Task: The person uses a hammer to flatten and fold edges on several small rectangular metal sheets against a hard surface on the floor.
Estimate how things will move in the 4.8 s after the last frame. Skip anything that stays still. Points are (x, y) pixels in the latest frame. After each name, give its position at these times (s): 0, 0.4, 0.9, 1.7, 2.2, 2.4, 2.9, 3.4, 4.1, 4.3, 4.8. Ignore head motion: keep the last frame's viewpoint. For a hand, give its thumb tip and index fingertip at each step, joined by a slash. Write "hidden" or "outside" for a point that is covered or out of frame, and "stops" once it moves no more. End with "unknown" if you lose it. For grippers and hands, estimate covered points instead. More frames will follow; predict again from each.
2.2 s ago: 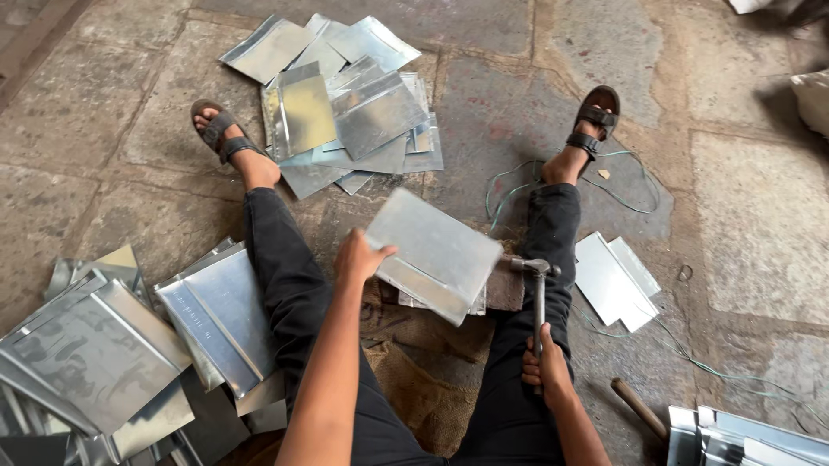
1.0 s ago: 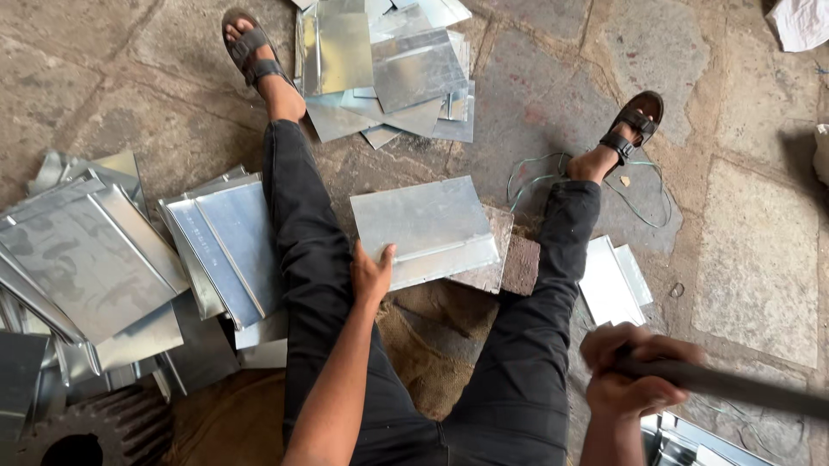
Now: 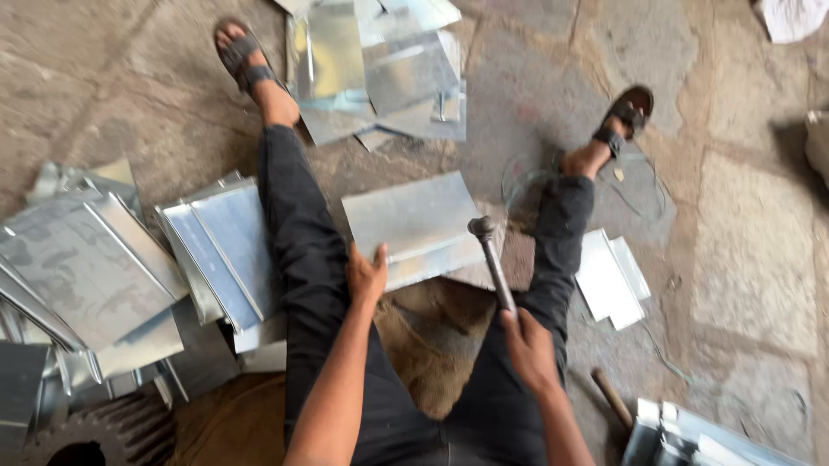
ball-peen hammer: (495, 265) (549, 250) (660, 257) (513, 252) (545, 238) (504, 258) (523, 243) (516, 244) (523, 286) (529, 285) (539, 281)
grey ridged metal sheet: (414, 229) (418, 223) (412, 227) (408, 226) (409, 226) (408, 227) (408, 230) (409, 221) (402, 233) (417, 152) (408, 5)
left hand: (387, 243)/(362, 236) (386, 244)/(359, 239) (382, 245)/(349, 239) (376, 245)/(348, 240) (376, 250)/(351, 244) (376, 245)/(343, 243) (373, 243)/(343, 239) (375, 246)/(349, 243) (356, 252)/(351, 247) (364, 196)/(358, 192) (292, 218)/(262, 218)
right hand: (511, 306)/(512, 319) (526, 294)/(516, 307) (593, 333)/(563, 327) (522, 295)/(522, 308) (530, 293)/(527, 307) (520, 294)/(521, 305) (529, 291)/(527, 308) (522, 299)/(520, 316) (534, 317)/(514, 337) (535, 311)/(514, 333) (542, 306)/(522, 326)

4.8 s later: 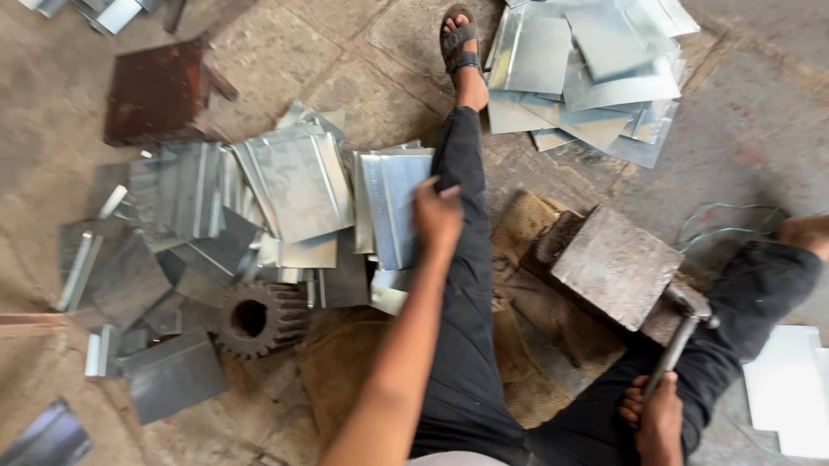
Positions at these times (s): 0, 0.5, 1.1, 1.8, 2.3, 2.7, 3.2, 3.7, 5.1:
ball-peen hammer: (677, 343) (666, 331) (676, 325) (676, 327) (669, 332) (666, 332) (667, 344) (673, 337) (652, 327)
bluish ridged metal sheet: (396, 207) (392, 196) (375, 238) (377, 239) (385, 229) (381, 177) (485, 196) (585, 255) (634, 209)
left hand: (451, 185)/(428, 177) (377, 216)/(364, 220) (350, 271)/(340, 267) (359, 261)/(342, 263) (353, 221)/(347, 230) (359, 208)/(357, 214) (444, 236)/(443, 243) (576, 297)/(574, 314) (591, 200)/(560, 193)
right hand: (671, 371)/(636, 381) (659, 354)/(627, 364) (666, 338)/(633, 354) (669, 341)/(635, 355) (654, 351)/(626, 367) (633, 365)/(623, 385) (642, 380)/(663, 384) (646, 375)/(668, 376) (620, 345)/(619, 356)

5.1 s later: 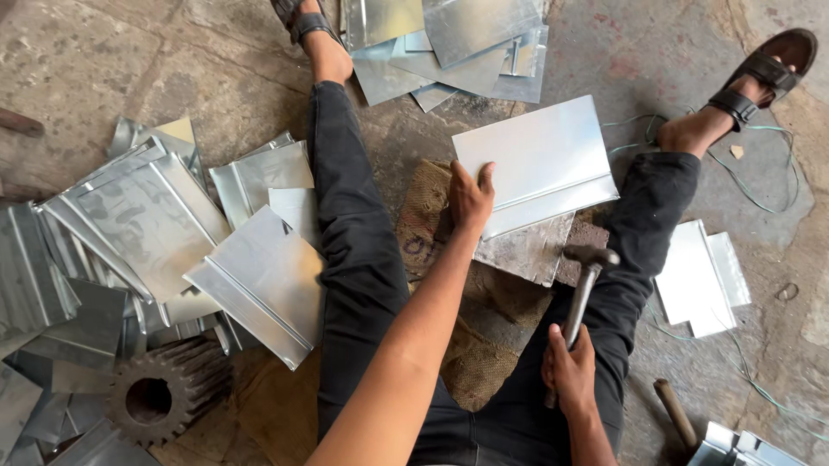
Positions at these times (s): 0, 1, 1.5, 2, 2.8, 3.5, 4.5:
ball-peen hammer: (582, 295) (526, 272) (548, 295) (765, 393) outside outside (551, 275)
bluish ridged metal sheet: (535, 166) (518, 173) (481, 188) (491, 165) (494, 170) (486, 178) (494, 200)
left hand: (491, 163)/(458, 162) (474, 149)/(422, 122) (471, 208)/(418, 182) (474, 185)/(426, 155) (475, 187)/(431, 164) (472, 193)/(423, 169) (470, 202)/(429, 185)
right hand: (556, 325)/(558, 334) (529, 308)/(528, 319) (547, 328)/(539, 347) (641, 397)/(612, 390) (713, 456)/(667, 409) (694, 440)/(655, 388) (565, 316)/(577, 330)

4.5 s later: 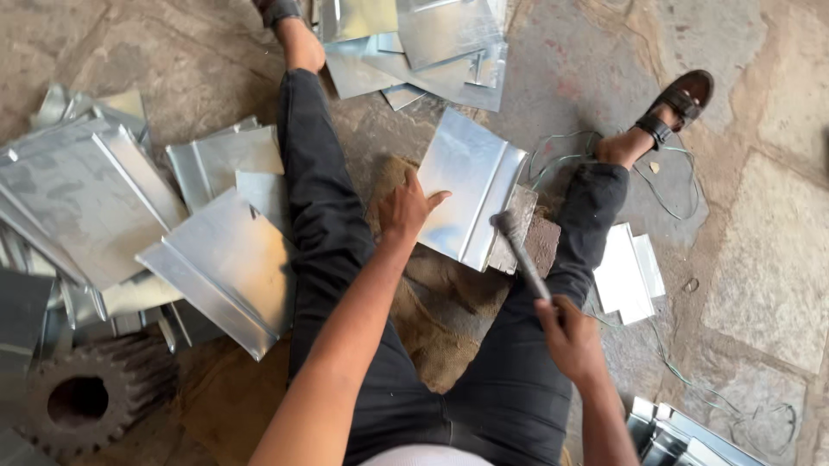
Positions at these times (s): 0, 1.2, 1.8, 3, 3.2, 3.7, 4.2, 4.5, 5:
ball-peen hammer: (525, 259) (549, 261) (663, 338) (797, 373) (767, 421) (791, 313) (572, 251) (821, 358) (634, 205)
bluish ridged metal sheet: (466, 189) (465, 192) (461, 205) (463, 220) (454, 218) (461, 219) (461, 236) (459, 224) (458, 219)
left hand: (445, 190)/(404, 171) (444, 202)/(408, 189) (440, 210)/(403, 198) (443, 228)/(399, 206) (440, 230)/(397, 212) (440, 228)/(401, 217) (440, 228)/(401, 209) (437, 230)/(399, 221) (435, 230)/(399, 225)
right hand: (539, 295)/(546, 309) (548, 296)/(550, 309) (602, 333)/(586, 306) (768, 385)/(715, 353) (706, 400)/(686, 345) (748, 345)/(703, 333) (570, 301)/(560, 317) (809, 385)/(770, 327) (621, 280)/(601, 292)

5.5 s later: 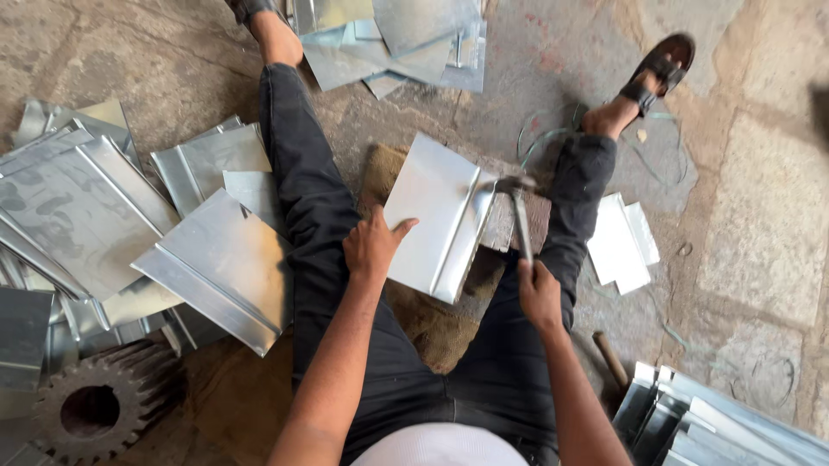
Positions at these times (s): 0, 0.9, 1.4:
ball-peen hammer: (522, 220) (578, 172) (571, 203)
right hand: (525, 257)/(526, 274) (573, 239)/(556, 256) (564, 241)/(572, 240)

